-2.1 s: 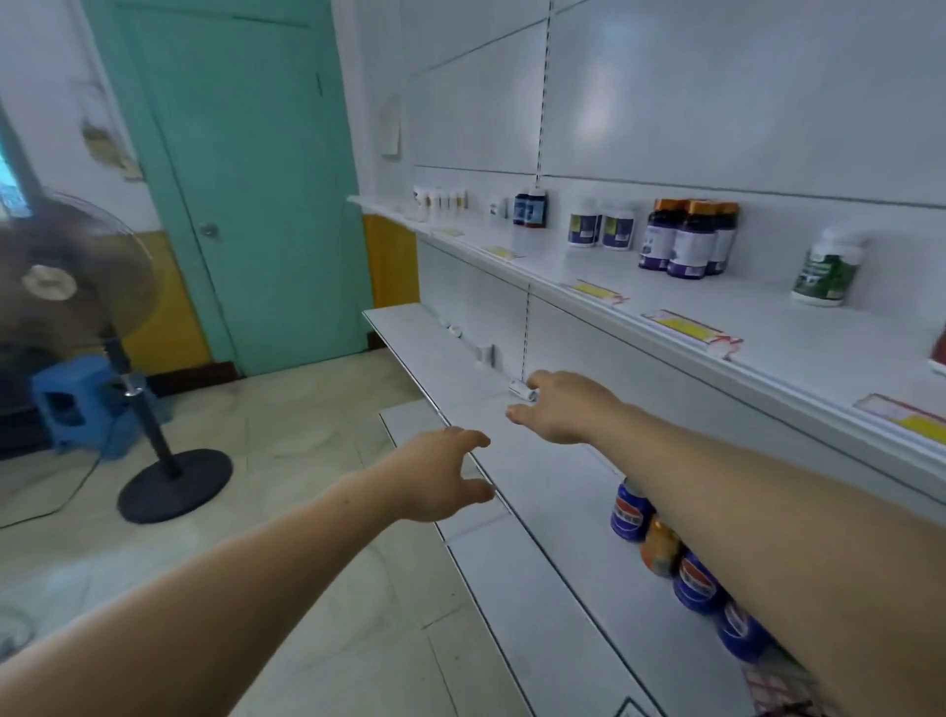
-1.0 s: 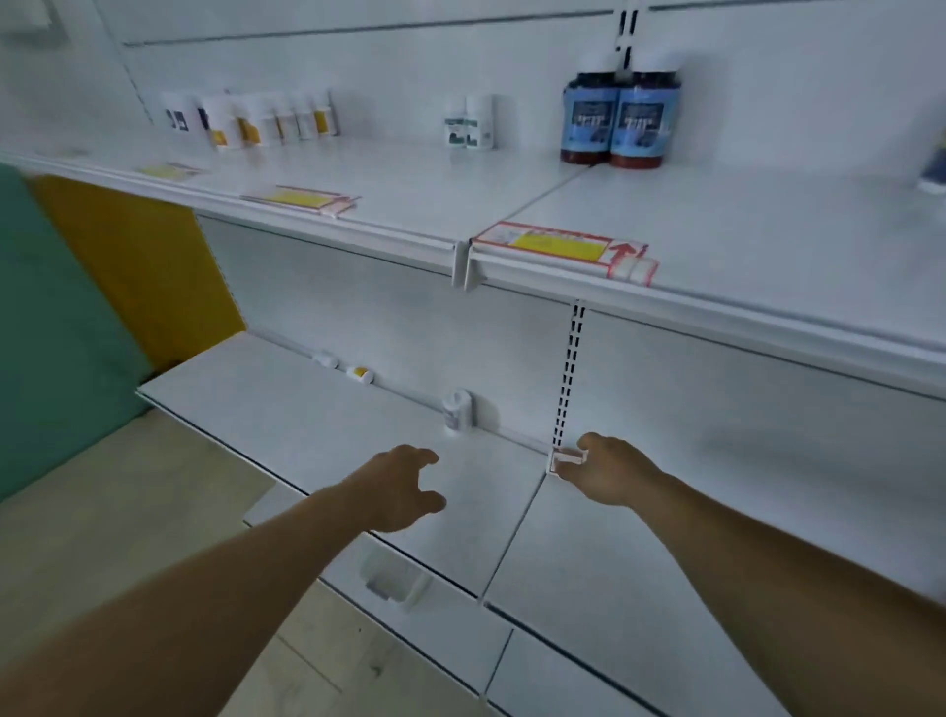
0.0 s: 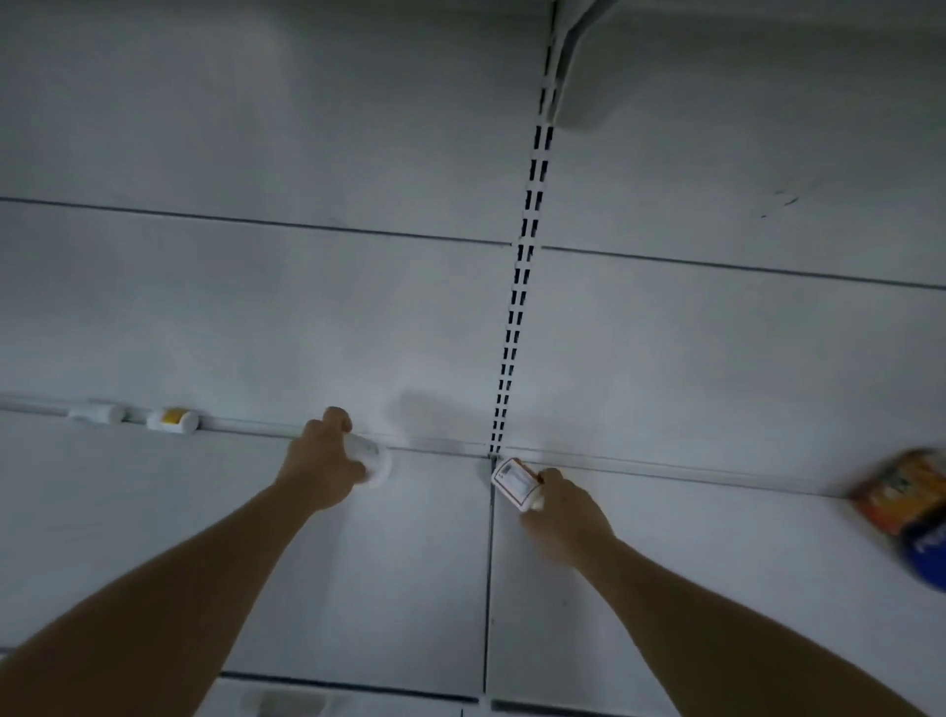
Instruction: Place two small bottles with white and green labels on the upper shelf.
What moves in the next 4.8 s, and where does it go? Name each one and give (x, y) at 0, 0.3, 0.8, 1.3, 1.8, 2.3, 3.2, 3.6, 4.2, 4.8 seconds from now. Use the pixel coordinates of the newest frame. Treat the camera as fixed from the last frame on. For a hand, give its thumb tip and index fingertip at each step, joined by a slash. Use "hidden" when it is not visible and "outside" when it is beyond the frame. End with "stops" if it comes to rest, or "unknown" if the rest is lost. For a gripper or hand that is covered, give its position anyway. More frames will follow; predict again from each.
white bottle with grey-printed label: (364, 457) (364, 504) hidden hidden hidden hidden hidden hidden outside outside
white bottle with orange and green label: (519, 485) (506, 532) (855, 544) hidden hidden hidden hidden hidden hidden outside
left hand: (361, 463)/(347, 427) (300, 495)/(344, 516) unknown
right hand: (530, 507)/(535, 483) (500, 559)/(530, 507) unknown

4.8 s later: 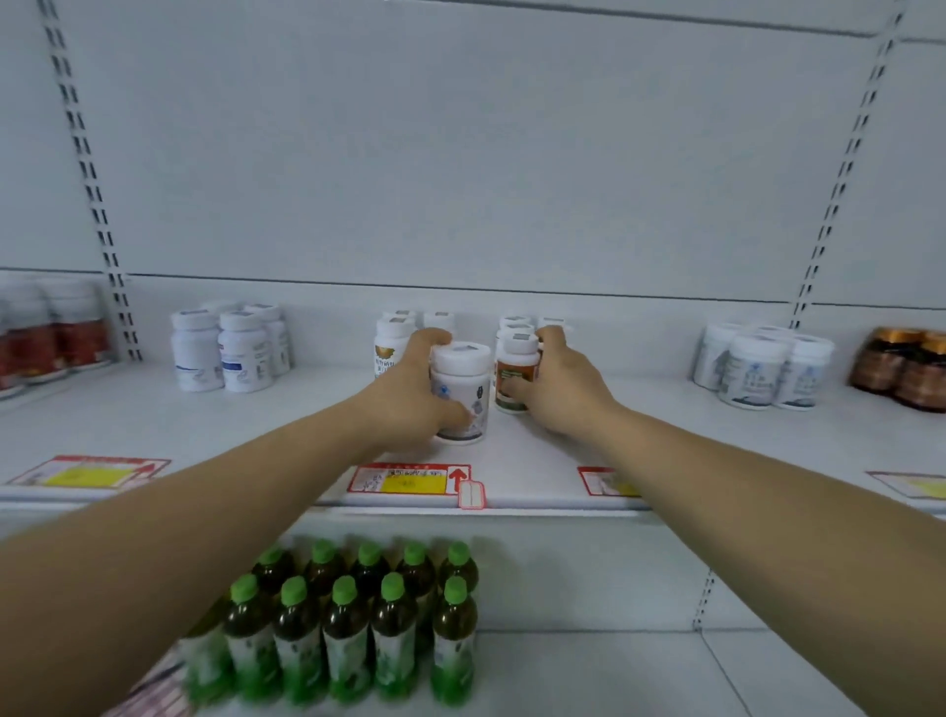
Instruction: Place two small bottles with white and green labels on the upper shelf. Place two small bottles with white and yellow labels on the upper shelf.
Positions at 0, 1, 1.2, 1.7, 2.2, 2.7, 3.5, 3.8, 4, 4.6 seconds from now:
white bottle with grey-printed label: (461, 392) (841, 411) (828, 401) (791, 389) (791, 387) hidden hidden hidden hidden hidden
white bottle with orange and green label: (516, 371) (537, 375) (537, 375) (537, 375) (537, 375) hidden hidden hidden hidden hidden
left hand: (467, 416)/(454, 337) (849, 433)/(794, 369) (837, 423)/(785, 378) (793, 407)/(747, 378) (798, 409)/(721, 364) (388, 533)/(346, 427) outside outside outside outside
right hand: (505, 376)/(532, 340) (852, 437)/(826, 413) (848, 434)/(820, 412) (883, 458)/(826, 418) (854, 403)/(826, 395) (379, 385)/(398, 324) outside outside outside outside

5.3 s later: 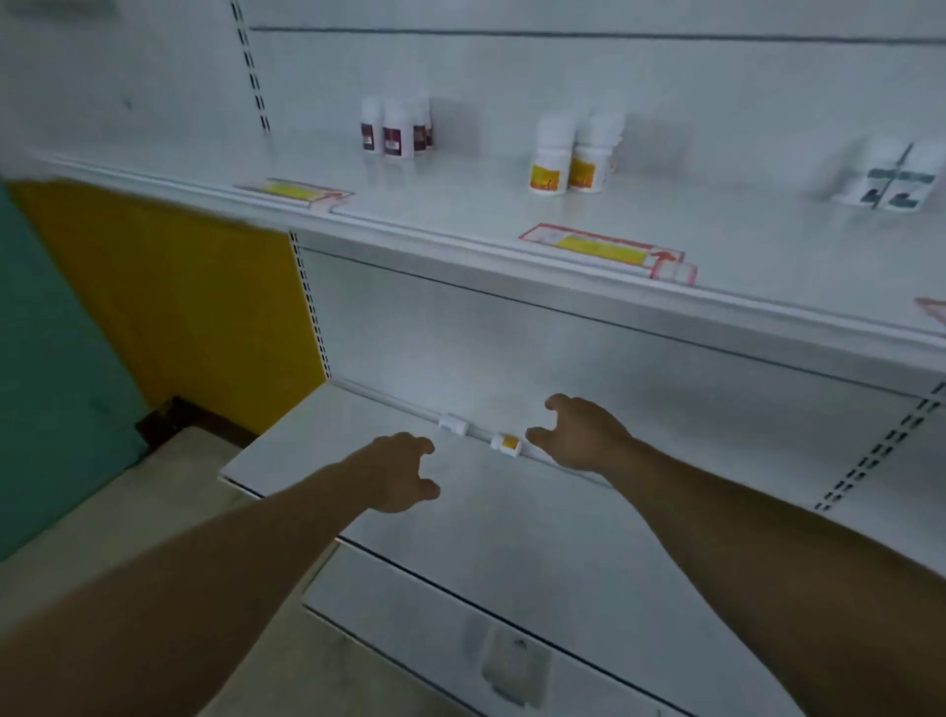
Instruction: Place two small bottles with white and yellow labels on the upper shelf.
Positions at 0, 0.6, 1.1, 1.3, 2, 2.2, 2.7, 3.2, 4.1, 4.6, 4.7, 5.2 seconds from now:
small white bottle with green label: (454, 424) (463, 427) (438, 452) (393, 444) hidden hidden (261, 270) (360, 145) (502, 160) (787, 158) (835, 172) (877, 199)
small white bottle with yellow label: (507, 444) (499, 443) (491, 453) (470, 450) hidden hidden hidden (585, 142) (589, 157) (594, 151) stops
left hand: (443, 483)/(432, 438) (458, 436)/(461, 409) (429, 421)/(443, 444) (387, 437)/(399, 432) unknown
right hand: (525, 427)/(549, 400) (494, 454)/(503, 427) (492, 437)/(481, 427) (450, 442)/(451, 418) unknown

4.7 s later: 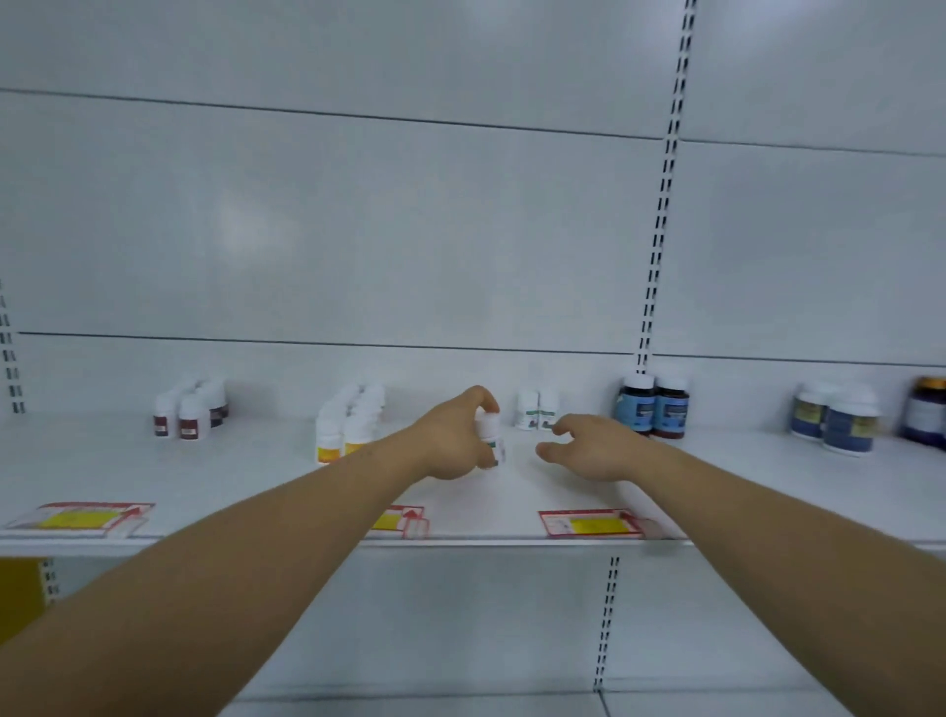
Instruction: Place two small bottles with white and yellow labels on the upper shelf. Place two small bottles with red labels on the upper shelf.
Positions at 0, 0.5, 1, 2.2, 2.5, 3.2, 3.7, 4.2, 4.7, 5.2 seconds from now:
small white bottle with green label: (489, 438) (524, 436) (532, 417) (531, 417) (531, 417) (531, 417) (531, 417) (531, 417) (531, 417) hidden
small white bottle with dark red label: (194, 418) (194, 418) (194, 418) (194, 418) (194, 418) (194, 418) (194, 418) (183, 417) (171, 414) (166, 413)
left hand: (494, 457)/(497, 415) (527, 447)/(521, 414) (532, 429)/(517, 414) (510, 438)/(490, 405) (300, 469)/(295, 425) (65, 455)/(76, 424) (166, 426)/(177, 378) (166, 430)/(182, 383) (168, 424)/(183, 374) (167, 422)/(187, 382)
right hand: (534, 443)/(552, 425) (566, 452)/(575, 440) (568, 454)/(573, 441) (543, 407)/(558, 389) (362, 383)/(393, 359) (190, 397)/(233, 382) (212, 373)/(225, 365) (202, 382)/(199, 392) (189, 379)/(196, 391) (175, 381)/(185, 383)

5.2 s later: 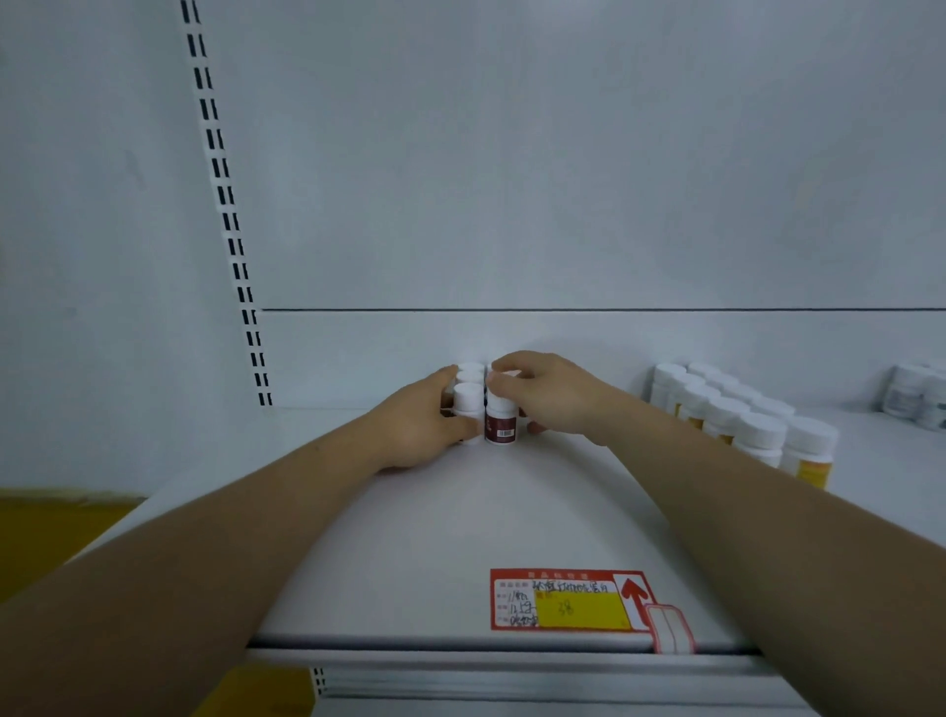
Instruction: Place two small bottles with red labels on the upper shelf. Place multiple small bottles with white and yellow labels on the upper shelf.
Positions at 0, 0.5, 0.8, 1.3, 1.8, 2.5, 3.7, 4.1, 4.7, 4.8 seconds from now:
left hand: (478, 422)/(476, 367) (470, 422)/(461, 355) (474, 424)/(473, 369) (479, 432)/(468, 396) (484, 427)/(476, 359) (478, 419)/(469, 361) (525, 423)/(508, 361) (721, 453)/(658, 376) (776, 464)/(709, 371) (784, 462)/(731, 371)
right hand: (489, 369)/(484, 369) (495, 401)/(488, 371) (500, 405)/(501, 385) (503, 411)/(508, 386) (520, 371)/(509, 352) (514, 370)/(505, 388) (572, 336)/(574, 347) (753, 349)/(745, 351) (728, 364)/(699, 358) (747, 360)/(716, 351)

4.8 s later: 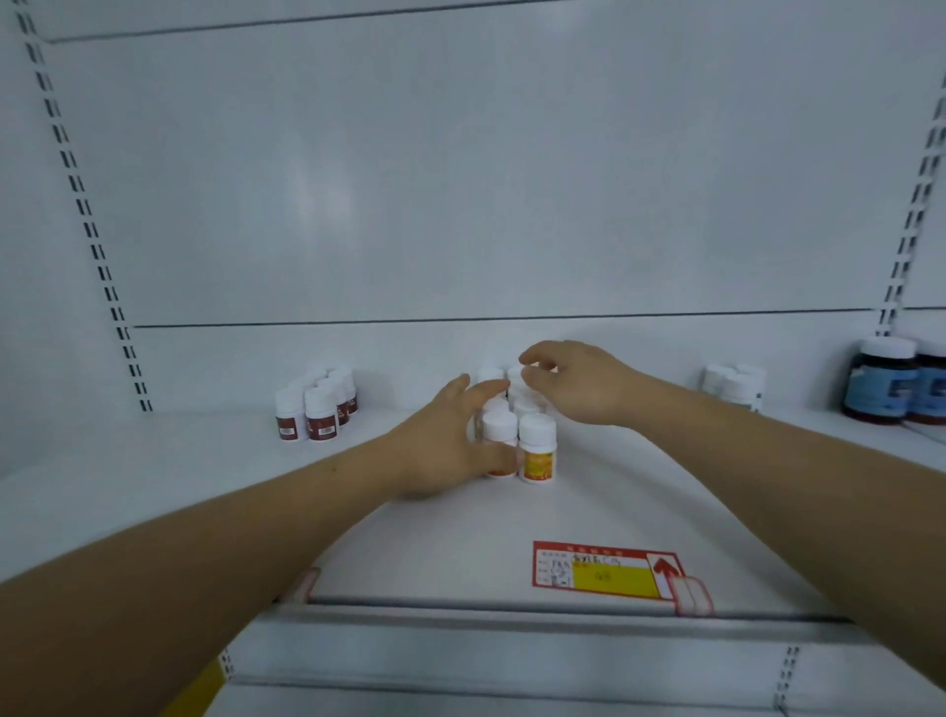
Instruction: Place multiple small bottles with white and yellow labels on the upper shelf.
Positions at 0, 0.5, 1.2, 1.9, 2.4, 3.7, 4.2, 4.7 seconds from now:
small white bottle with yellow label: (538, 446) (548, 452) (565, 402) (549, 396) hidden (542, 405) (548, 405) (551, 403)
small white bottle with yellow label: (500, 445) (473, 442) (458, 404) (464, 392) hidden hidden hidden hidden
small white bottle with yellow label: (486, 419) (486, 419) (486, 419) (486, 419) (454, 417) (460, 415) (468, 413) (478, 412)
small white bottle with yellow label: hidden hidden (522, 413) (522, 413) (497, 417) stops
left hand: (524, 454)/(509, 373) (488, 441)/(484, 396) (472, 419)/(465, 368) (483, 411)/(485, 364) (456, 414)/(456, 384) (481, 428)/(469, 366) (483, 431)/(477, 391) (491, 434)/(483, 393)
right hand: (524, 363)/(517, 355) (517, 426)/(523, 403) (546, 399)/(548, 374) (540, 412)/(540, 359) (497, 413)/(495, 383) (524, 397)/(529, 387) (532, 399)/(527, 380) (535, 399)/(536, 387)

